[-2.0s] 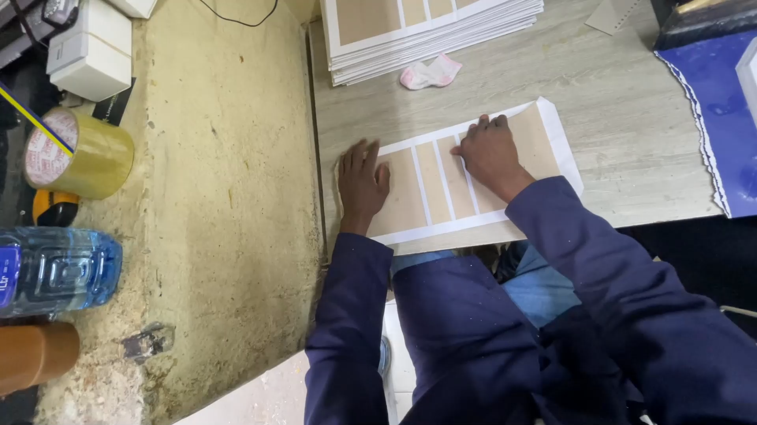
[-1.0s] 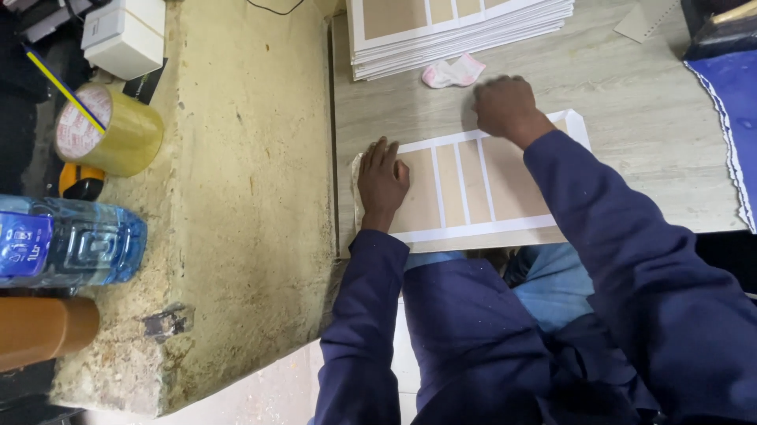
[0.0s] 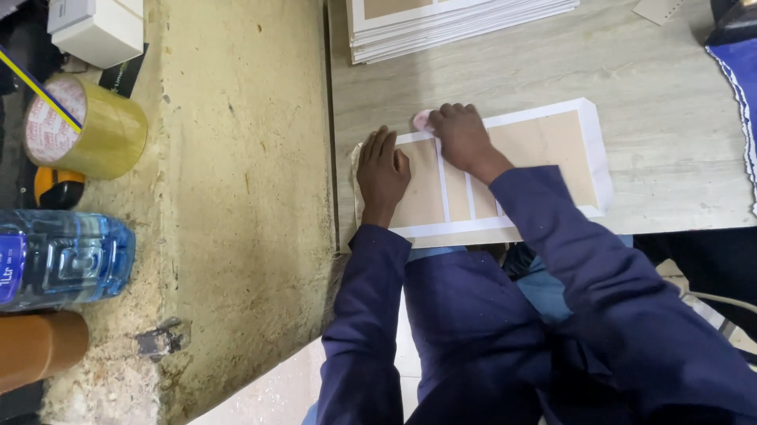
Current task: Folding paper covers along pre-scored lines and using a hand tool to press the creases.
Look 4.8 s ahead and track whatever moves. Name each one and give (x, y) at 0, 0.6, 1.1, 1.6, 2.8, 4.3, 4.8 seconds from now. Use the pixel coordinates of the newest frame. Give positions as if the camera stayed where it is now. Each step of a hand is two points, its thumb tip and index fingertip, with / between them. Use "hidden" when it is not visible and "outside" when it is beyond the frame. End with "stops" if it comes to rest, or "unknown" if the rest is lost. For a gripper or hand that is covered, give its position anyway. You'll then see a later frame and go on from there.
white paper cover with brown cardboard panels: (481, 175) (481, 175) (481, 175) (485, 180) (481, 237) stops
small white and pink sock: (426, 120) (411, 117) (364, 145) (436, 68) stops
left hand: (397, 150)/(394, 135) (397, 148)/(397, 140) (410, 155)/(406, 167) (420, 259)/(413, 267) (385, 154)/(387, 144) (398, 167)/(404, 170) (402, 161)/(409, 157)
right hand: (437, 131)/(433, 126) (425, 124)/(421, 122) (376, 147)/(377, 147) (470, 153)/(468, 122) (508, 107)/(509, 103) (519, 111)/(522, 124) (527, 120)/(516, 128)

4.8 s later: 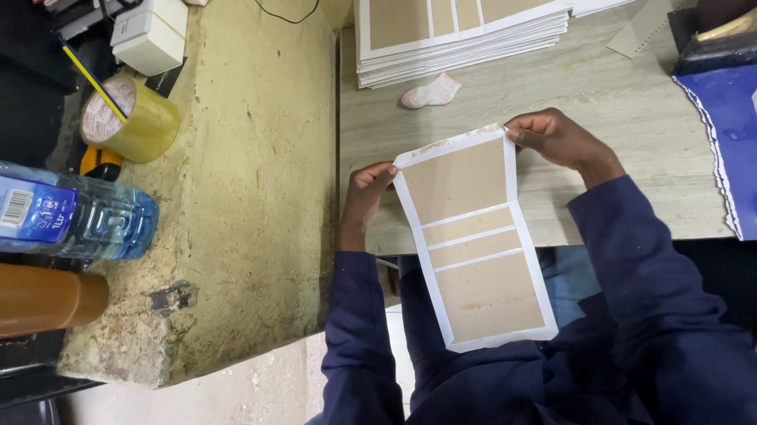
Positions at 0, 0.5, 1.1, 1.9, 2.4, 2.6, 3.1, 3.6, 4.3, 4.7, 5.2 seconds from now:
white paper cover with brown cardboard panels: (471, 236) (468, 229) (467, 232) (469, 231) (470, 230) (470, 230) (470, 230) (470, 230) (479, 219) (408, 208) (470, 222)
small white and pink sock: (432, 93) (432, 93) (432, 93) (432, 93) (432, 93) (415, 101) (485, 134) (475, 117) (484, 88) stops
left hand: (396, 168)/(404, 166) (402, 151)/(402, 148) (409, 174)/(409, 158) (413, 169)/(414, 161) (414, 167)/(414, 154) (416, 166)/(415, 157) (413, 171)/(414, 162) (408, 173)/(413, 173) (382, 165)/(387, 157) (383, 168)/(380, 159) (389, 161)/(397, 151)
right hand: (507, 133)/(498, 140) (467, 141)/(475, 122) (422, 166)/(426, 160) (435, 164)/(469, 140) (439, 119)/(457, 112) (431, 115)/(422, 104) (496, 127)/(492, 124) (497, 114)/(492, 109) (429, 278)/(426, 284) (501, 210)/(514, 189) (494, 145)/(494, 140)

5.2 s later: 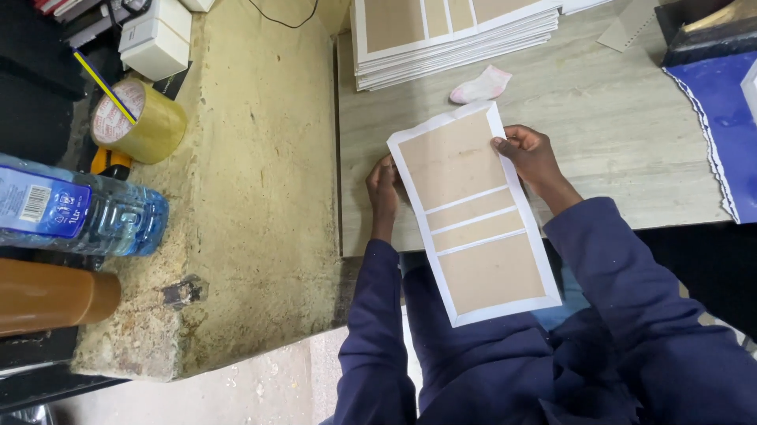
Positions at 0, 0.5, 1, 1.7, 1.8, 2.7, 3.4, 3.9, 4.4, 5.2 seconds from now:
left hand: (390, 160)/(397, 150) (397, 141)/(400, 138) (396, 142)/(399, 140) (395, 151)/(397, 148) (395, 152)/(398, 148) (404, 142)/(409, 144) (412, 149)/(412, 147) (421, 170)/(422, 159) (432, 167)/(437, 153) (447, 169)/(453, 155)
right hand: (493, 140)/(492, 136) (490, 110)/(487, 103) (499, 107)/(494, 110) (491, 120)/(489, 127) (492, 119)/(491, 125) (504, 117)/(499, 124) (456, 159)/(461, 128) (438, 167)/(442, 154) (445, 167)/(449, 137) (463, 139)/(472, 138)

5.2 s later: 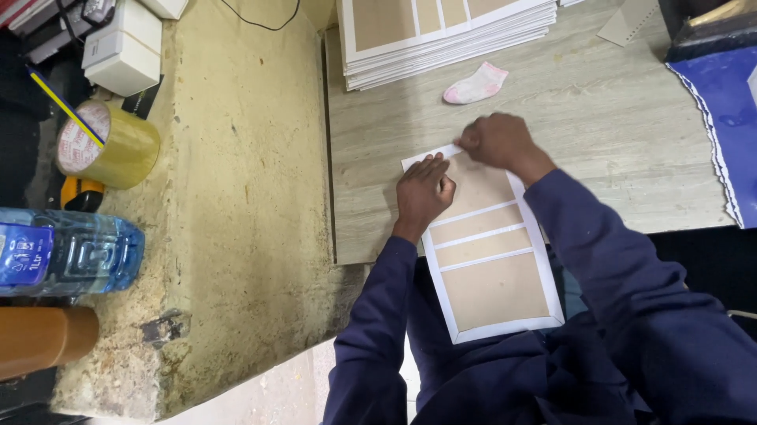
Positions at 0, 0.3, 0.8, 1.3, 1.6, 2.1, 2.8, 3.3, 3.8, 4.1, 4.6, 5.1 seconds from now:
white paper cover with brown cardboard panels: (479, 236) (479, 236) (479, 236) (479, 236) (479, 236) (480, 236) (403, 180) (481, 148) (470, 157) stops
small white and pink sock: (477, 85) (439, 120) (474, 124) (418, 152) (504, 117) (537, 121) (542, 119) (609, 92) (584, 102) (494, 187) (517, 106) (535, 86)
left hand: (445, 177)/(451, 163) (445, 172)/(450, 164) (429, 168)/(427, 157) (424, 173)/(427, 172) (415, 171)/(415, 161) (429, 265)/(414, 256) (383, 193)/(390, 182) (479, 210)/(496, 194) (478, 186)/(469, 165) (448, 174)/(433, 148) (444, 182)/(426, 160) (414, 183)/(404, 160)
right hand: (462, 144)/(471, 142) (450, 117)/(443, 107) (483, 122)/(487, 120) (427, 151)/(433, 148) (515, 117)/(524, 116) (527, 140)/(545, 121) (543, 134)/(547, 129) (617, 102)/(615, 105) (578, 115)/(591, 121) (493, 206)/(495, 199) (514, 112)/(520, 120) (536, 94)/(543, 96)

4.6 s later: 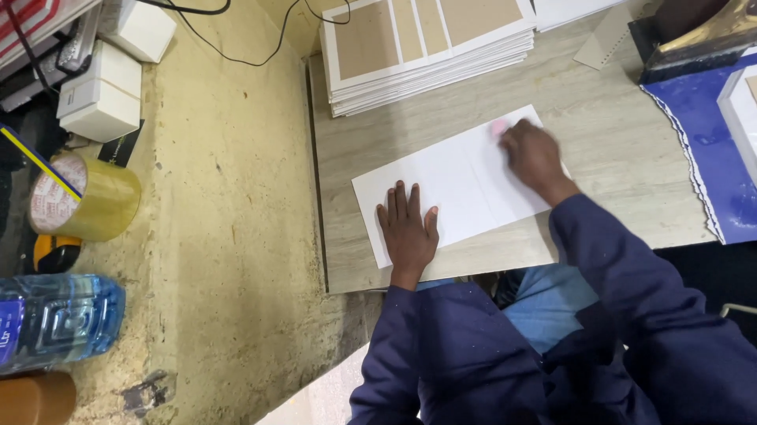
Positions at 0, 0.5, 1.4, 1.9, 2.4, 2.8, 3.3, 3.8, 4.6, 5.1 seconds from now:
small white and pink sock: (502, 130) (518, 110) (510, 134) (469, 154) (473, 170) (448, 164) (458, 192) (439, 211) (424, 174) (433, 209)
left hand: (435, 208)/(416, 187) (405, 210)/(393, 187) stops
right hand: (500, 137)/(505, 143) (520, 118)/(526, 119) (518, 144)/(524, 143) (475, 173)/(463, 167) (479, 186)/(474, 184) (456, 178)/(447, 176) (471, 215)/(460, 208) (447, 224)/(446, 227) (435, 186)/(429, 186) (443, 227)/(442, 229)

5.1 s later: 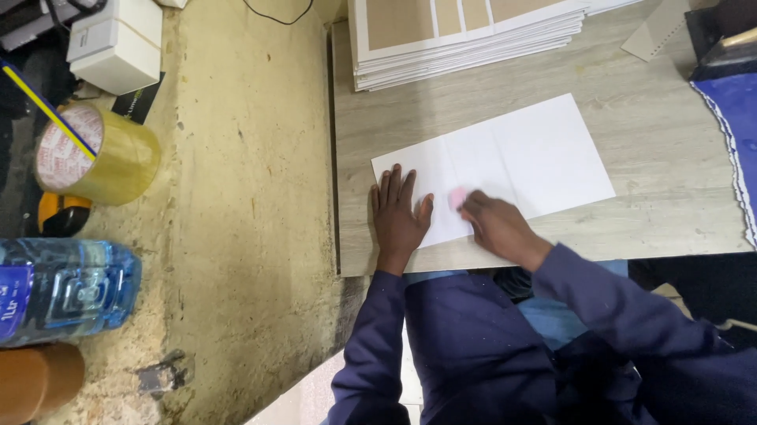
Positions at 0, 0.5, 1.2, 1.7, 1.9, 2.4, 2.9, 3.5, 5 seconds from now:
small white and pink sock: (459, 198) (434, 151) (588, 111) (594, 122) (596, 127) (513, 192) (447, 205) (437, 136) (424, 259)
left hand: (430, 196)/(413, 172) (420, 195)/(414, 173) (413, 193)/(407, 172) (410, 199)/(404, 177) (412, 197)/(405, 175) (410, 198)/(405, 179) (401, 181)/(396, 167) (495, 224)/(480, 188) (429, 254)/(421, 232)
right hand: (468, 218)/(466, 220) (444, 156)/(436, 154) (577, 128)/(581, 122) (502, 117)/(505, 118) (590, 136)/(597, 140) (504, 202)/(507, 201) (444, 238)/(437, 217) (437, 148)/(443, 136) (430, 229)/(422, 243)

